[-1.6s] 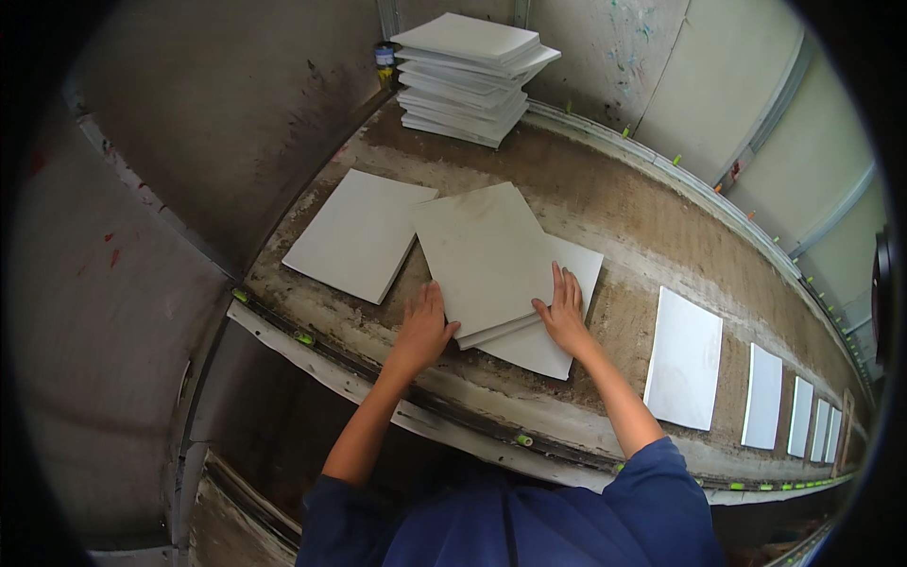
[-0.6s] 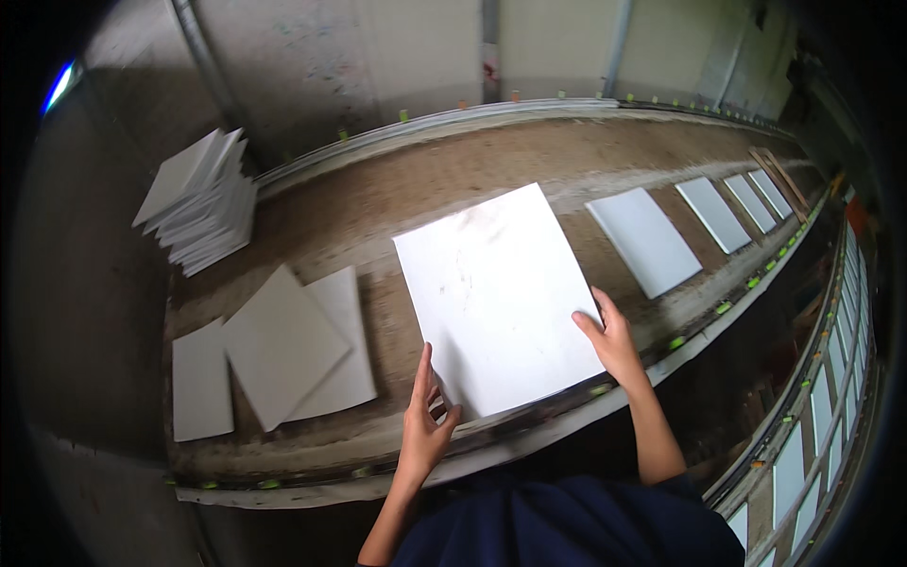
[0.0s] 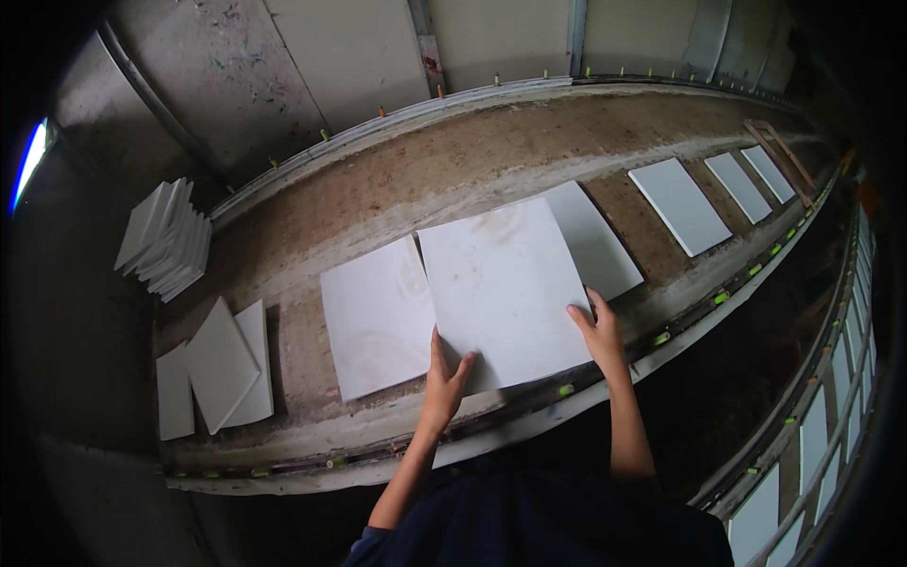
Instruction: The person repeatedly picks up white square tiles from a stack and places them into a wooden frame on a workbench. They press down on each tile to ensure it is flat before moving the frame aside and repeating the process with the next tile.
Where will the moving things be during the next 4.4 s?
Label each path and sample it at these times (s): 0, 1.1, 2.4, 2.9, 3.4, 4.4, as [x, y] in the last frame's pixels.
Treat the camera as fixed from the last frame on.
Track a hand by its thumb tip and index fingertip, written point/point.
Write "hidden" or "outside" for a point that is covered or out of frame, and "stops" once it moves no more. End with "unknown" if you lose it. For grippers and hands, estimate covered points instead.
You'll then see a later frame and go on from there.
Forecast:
white square tile with brown smudges: [506, 293] [676, 215] [736, 190] [761, 181] [781, 171] [798, 160]
left hand: [473, 354]/[434, 326] [672, 266]/[634, 235] [726, 221]/[715, 203] [763, 206]/[753, 184] [784, 188]/[773, 168] [806, 184]/[794, 166]
right hand: [569, 308]/[583, 290] [715, 231]/[715, 222] [758, 196]/[753, 188] [776, 190]/[771, 183] [792, 181]/[788, 175] [808, 172]/[805, 159]

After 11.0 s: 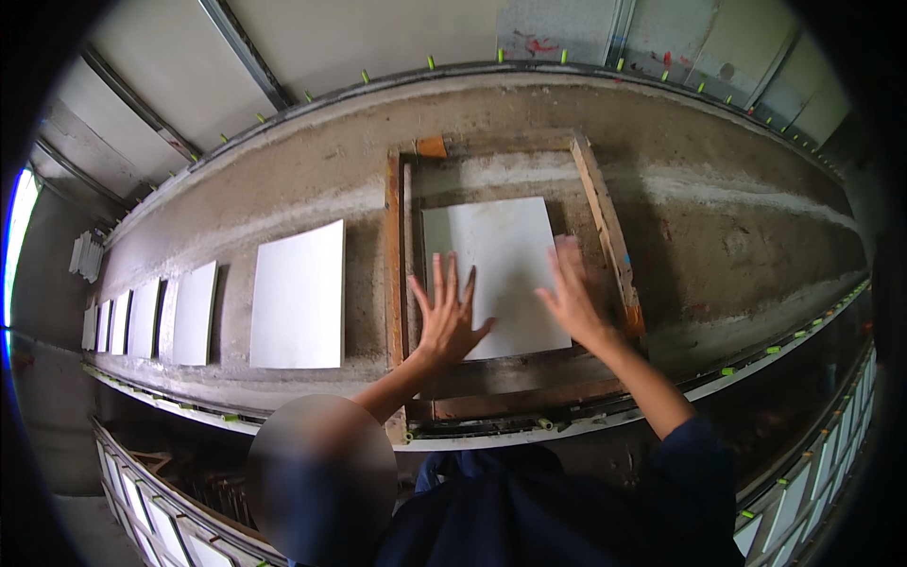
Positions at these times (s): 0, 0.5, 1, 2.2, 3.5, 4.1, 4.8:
rectangular wooden frame: [507, 276] [519, 270] [657, 243] [682, 268] [675, 244] stops
left hand: [491, 320]/[471, 262] [410, 257]/[379, 209] [564, 237]/[538, 184] [594, 285]/[597, 246] [406, 364]/[370, 327] [373, 309]/[347, 276] [316, 344]/[299, 294]
right hand: [549, 288]/[562, 245] [627, 243]/[648, 191] [709, 243]/[726, 201] [729, 284]/[737, 246] [471, 364]/[468, 317] [422, 317]/[421, 274] [351, 336]/[357, 285]

